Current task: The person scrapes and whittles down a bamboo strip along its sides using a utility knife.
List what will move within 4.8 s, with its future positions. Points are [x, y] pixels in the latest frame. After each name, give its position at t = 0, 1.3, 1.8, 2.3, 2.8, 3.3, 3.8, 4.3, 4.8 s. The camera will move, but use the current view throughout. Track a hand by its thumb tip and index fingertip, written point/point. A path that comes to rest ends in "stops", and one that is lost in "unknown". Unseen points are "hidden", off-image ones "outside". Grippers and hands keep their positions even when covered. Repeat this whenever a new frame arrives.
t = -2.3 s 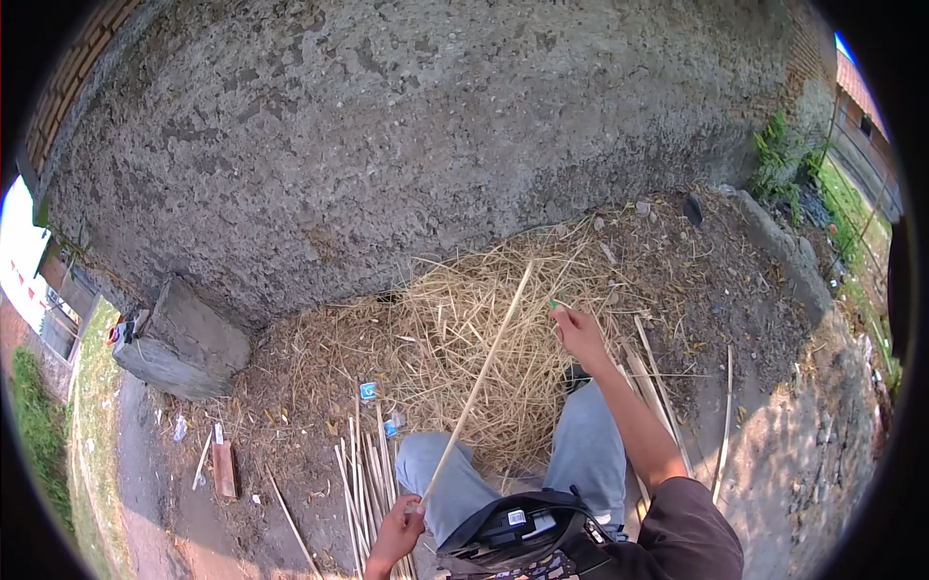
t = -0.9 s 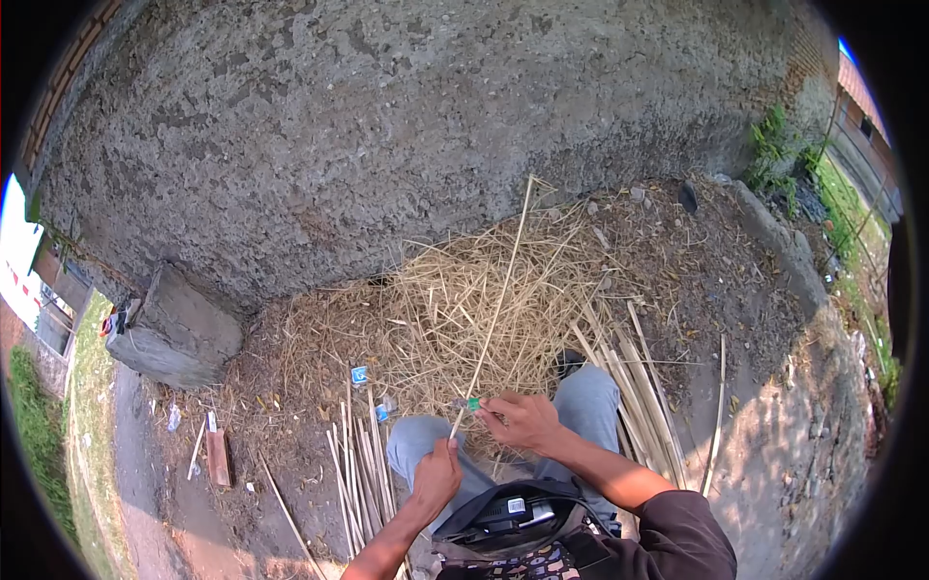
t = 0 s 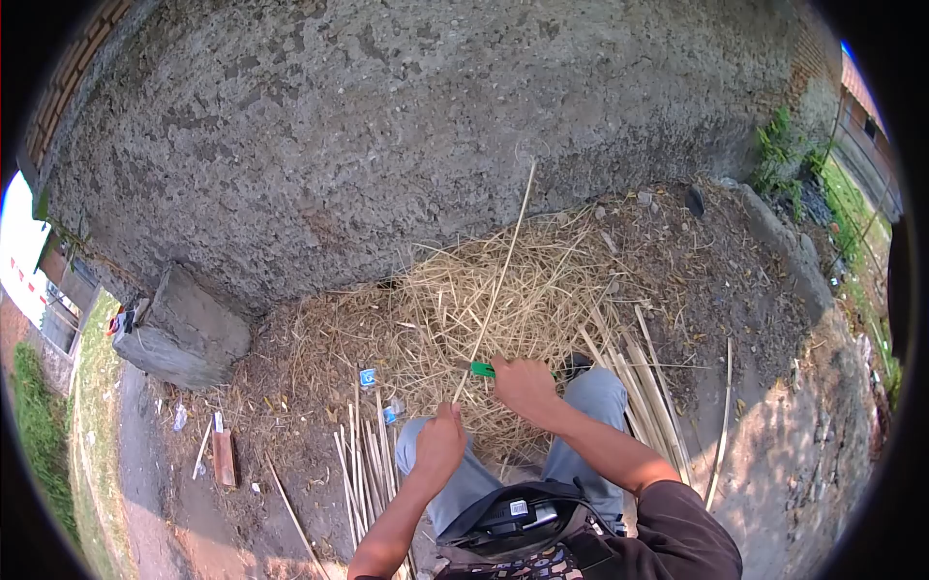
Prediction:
long pale bamboo strip: [483, 331] [480, 413] [433, 375] [476, 328] [470, 340] [464, 350] [490, 389] [477, 404] [409, 392]
green utility knife: [491, 371] [591, 272] [495, 358] [488, 376] [488, 356] [489, 352] [554, 308] [559, 295] [576, 299]
left hand: [457, 406]/[450, 417] [408, 504]/[399, 507] [406, 447]/[400, 456] [450, 410]/[444, 420] [454, 400]/[445, 409] [454, 395]/[445, 403] [461, 442]/[451, 448] [415, 497]/[403, 504] [355, 503]/[352, 505]
right hand: [497, 375]/[503, 370] [597, 280]/[597, 280] [505, 366]/[504, 359] [500, 375]/[500, 365] [500, 357]/[503, 353] [500, 355]/[500, 354] [562, 315]/[563, 317] [567, 302]/[568, 303] [555, 302]/[560, 309]

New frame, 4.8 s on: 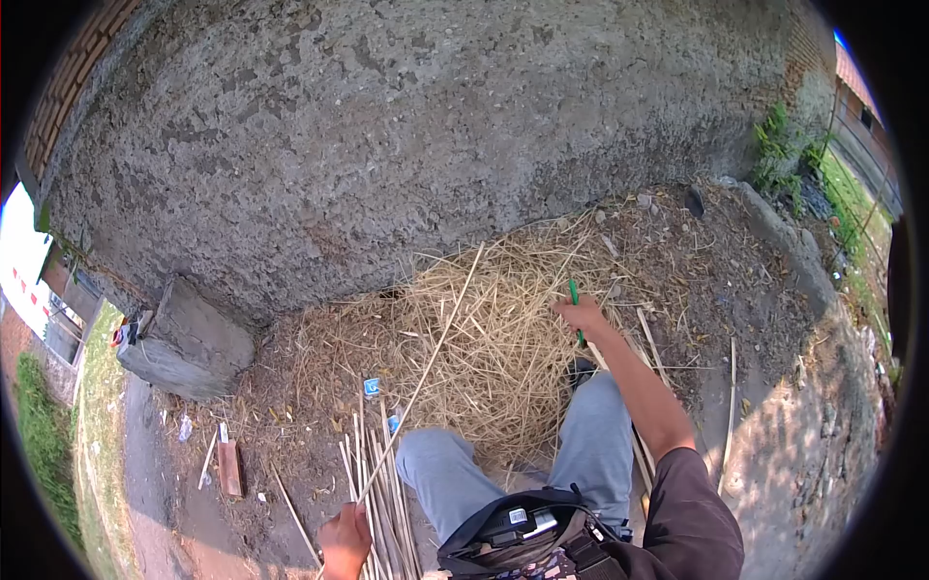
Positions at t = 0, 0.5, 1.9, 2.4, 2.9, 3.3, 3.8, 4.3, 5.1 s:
long pale bamboo strip: [412, 402] [448, 374] [469, 358] [480, 351] [478, 351] [477, 354] [476, 360] stops
green utility knife: [576, 304] [543, 323] [599, 322] [602, 320] [603, 319] [609, 318] [607, 322] stops
left hand: [359, 512]/[356, 513] [393, 492]/[403, 508] [419, 388]/[408, 382] [423, 384]/[414, 379] [419, 381]/[414, 377] [419, 382]/[418, 383] [425, 385]/[420, 392] stops
right hand: [556, 308]/[561, 315] [518, 316]/[514, 329] [596, 293]/[588, 294] [591, 295]/[588, 297] [594, 291]/[592, 299] stops

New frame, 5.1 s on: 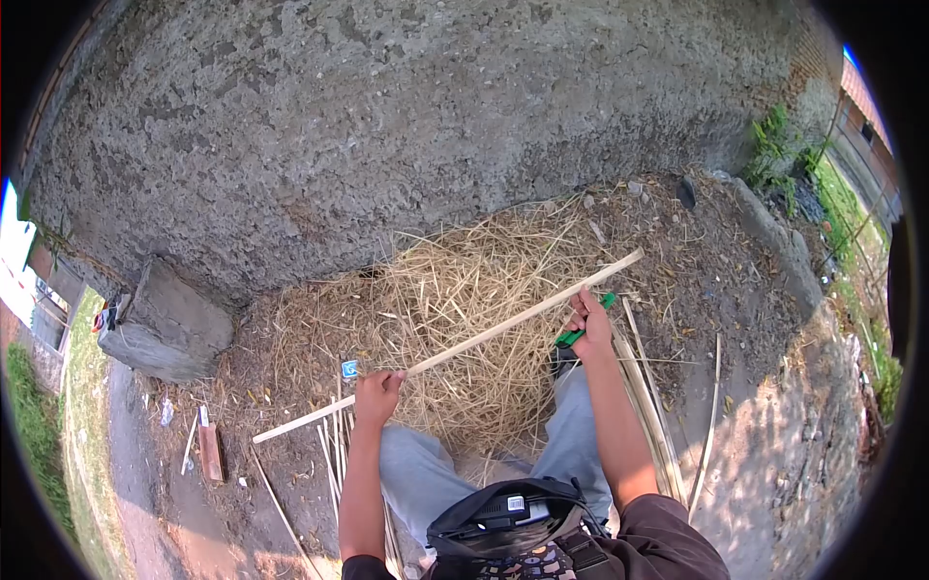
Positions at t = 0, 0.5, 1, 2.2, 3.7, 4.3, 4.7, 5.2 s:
long pale bamboo strip: [451, 351] [450, 350] [449, 348] [443, 345] [442, 353] [442, 360] [467, 360] [470, 381]
green utility knife: [588, 319] [588, 321] [584, 315] [586, 311] [587, 316] [574, 317] [568, 310] [504, 344]
left hand: [402, 374]/[395, 382] [401, 375]/[394, 380] [401, 372]/[394, 375] [401, 364]/[391, 369] [408, 371]/[394, 364] [486, 376]/[480, 340] [468, 367]/[461, 368] [470, 382]/[475, 395]
right hand: [586, 287]/[581, 294] [583, 289]/[579, 292] [566, 293]/[565, 299] [564, 295]/[564, 298] [586, 292]/[572, 292] [572, 294]/[561, 299] [560, 292]/[548, 296] [500, 349]/[505, 342]

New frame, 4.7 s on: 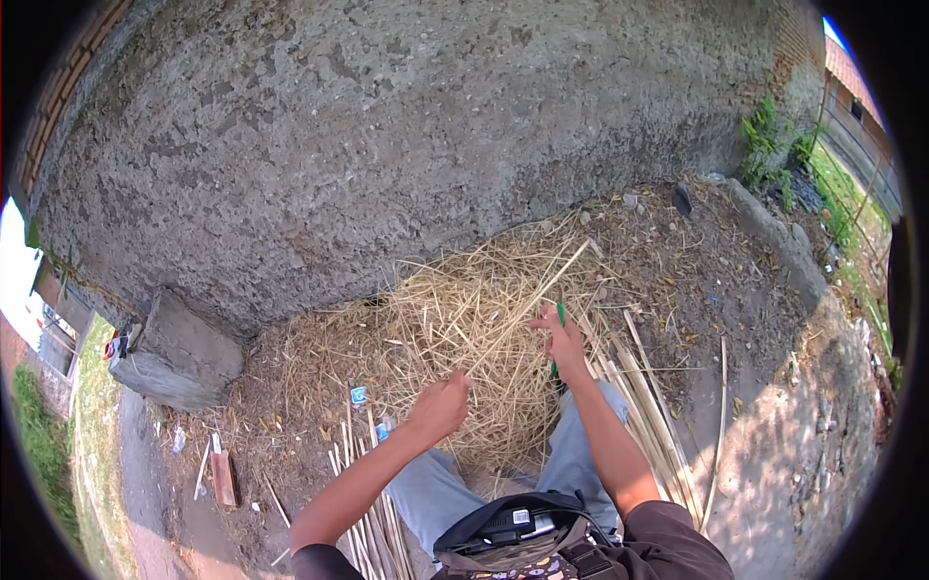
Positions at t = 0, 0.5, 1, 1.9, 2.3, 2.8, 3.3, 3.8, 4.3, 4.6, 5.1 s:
long pale bamboo strip: [464, 380] [470, 400] [461, 399] [463, 391] [464, 390] [469, 404] [465, 412] [467, 433] [465, 442] [451, 438] [463, 434]
green utility knife: [560, 326] [500, 363] [480, 379] [473, 393] [473, 389] [503, 341] [498, 357] [526, 332] [530, 322] [515, 344] [503, 368]
left hand: [465, 386]/[459, 388] [470, 401]/[476, 413] [460, 407]/[468, 420] [462, 397]/[472, 411] [466, 395]/[470, 408] [467, 412]/[472, 425] [463, 420]/[467, 435] [464, 446]/[463, 459] [454, 468]/[456, 481] [441, 468]/[442, 477] [455, 461]/[458, 477]
right hand: [551, 310]/[541, 315] [497, 368]/[502, 361] [480, 383]/[480, 375] [476, 397]/[475, 387] [475, 395]/[473, 384] [504, 351]/[505, 343] [495, 360]/[500, 355] [523, 334]/[527, 332] [528, 326]/[532, 324] [511, 350]/[516, 349] [498, 376]/[502, 368]

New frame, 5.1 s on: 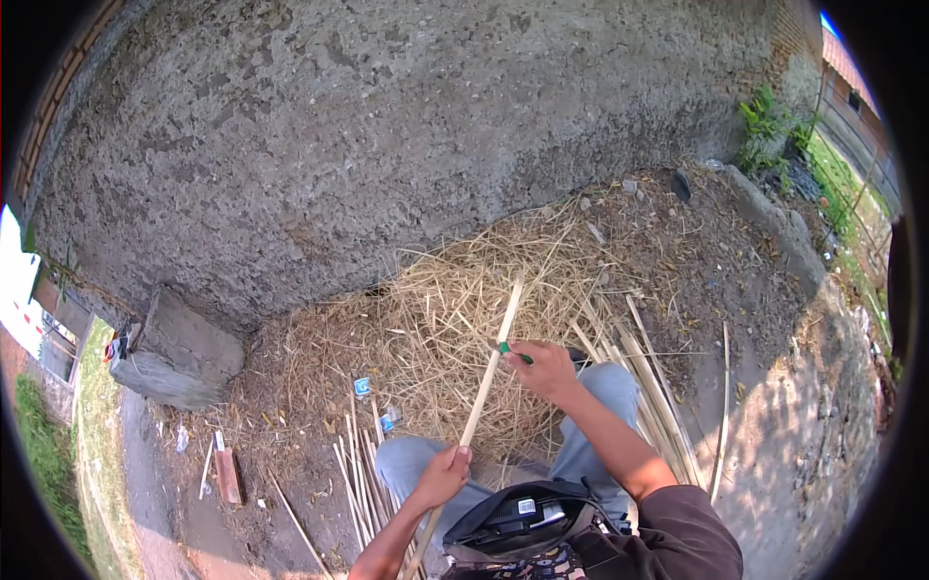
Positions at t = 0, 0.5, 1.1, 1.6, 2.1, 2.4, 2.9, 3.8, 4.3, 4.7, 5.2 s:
long pale bamboo strip: [473, 420] [469, 442] [464, 404] [472, 404] [476, 410] [485, 416] [466, 395] [483, 436] [471, 413] [471, 428] [466, 406]
green utility knife: [512, 352] [546, 304] [484, 391] [490, 387] [487, 405] [517, 388] [488, 403] [563, 302] [521, 354] [587, 276] [485, 394]
left hand: [466, 448]/[469, 464] [454, 483]/[454, 497] [450, 441]/[459, 457] [456, 438]/[466, 453] [462, 435]/[471, 452] [463, 444]/[470, 463] [453, 430]/[460, 449] [462, 465]/[462, 484] [445, 451]/[450, 469] [438, 470]/[440, 485] [448, 446]/[450, 456]
right hand: [508, 361]/[510, 352] [543, 307]/[545, 303] [481, 398]/[483, 390] [488, 396]/[490, 385] [489, 414]/[489, 401] [515, 393]/[517, 384] [490, 411]/[490, 397] [557, 305]/[561, 298] [519, 363]/[522, 352] [585, 274]/[591, 271] [489, 400]/[489, 387]

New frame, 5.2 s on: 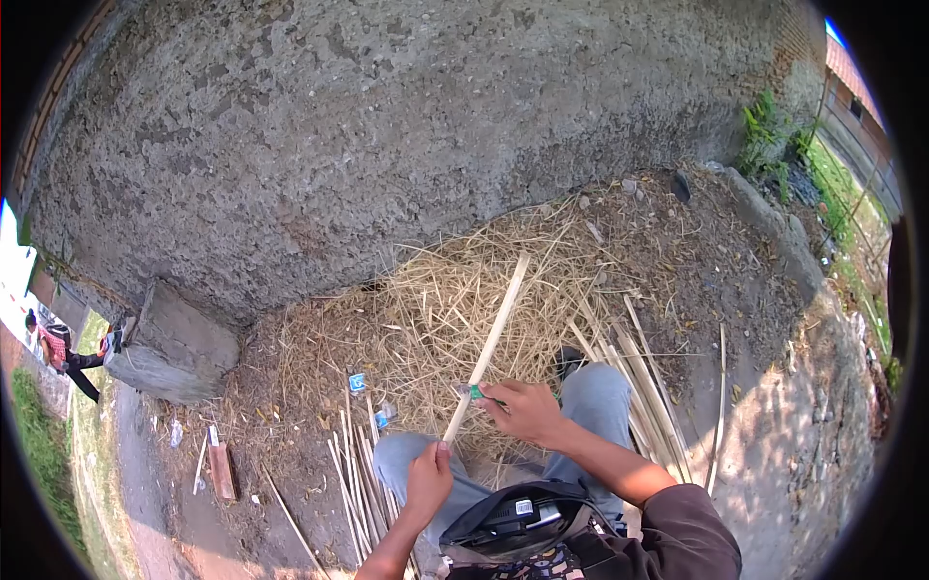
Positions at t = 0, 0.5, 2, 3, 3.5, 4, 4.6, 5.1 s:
green utility knife: [483, 394] [499, 373] [497, 375] [516, 336] [494, 364] [488, 366] [495, 350] [504, 335]
right hand: [487, 400]/[487, 387] [497, 379]/[500, 370] [502, 386]/[502, 373] [512, 351]/[513, 342] [495, 366]/[499, 358] [487, 378]/[490, 368] [495, 361]/[498, 347] [506, 341]/[506, 330]

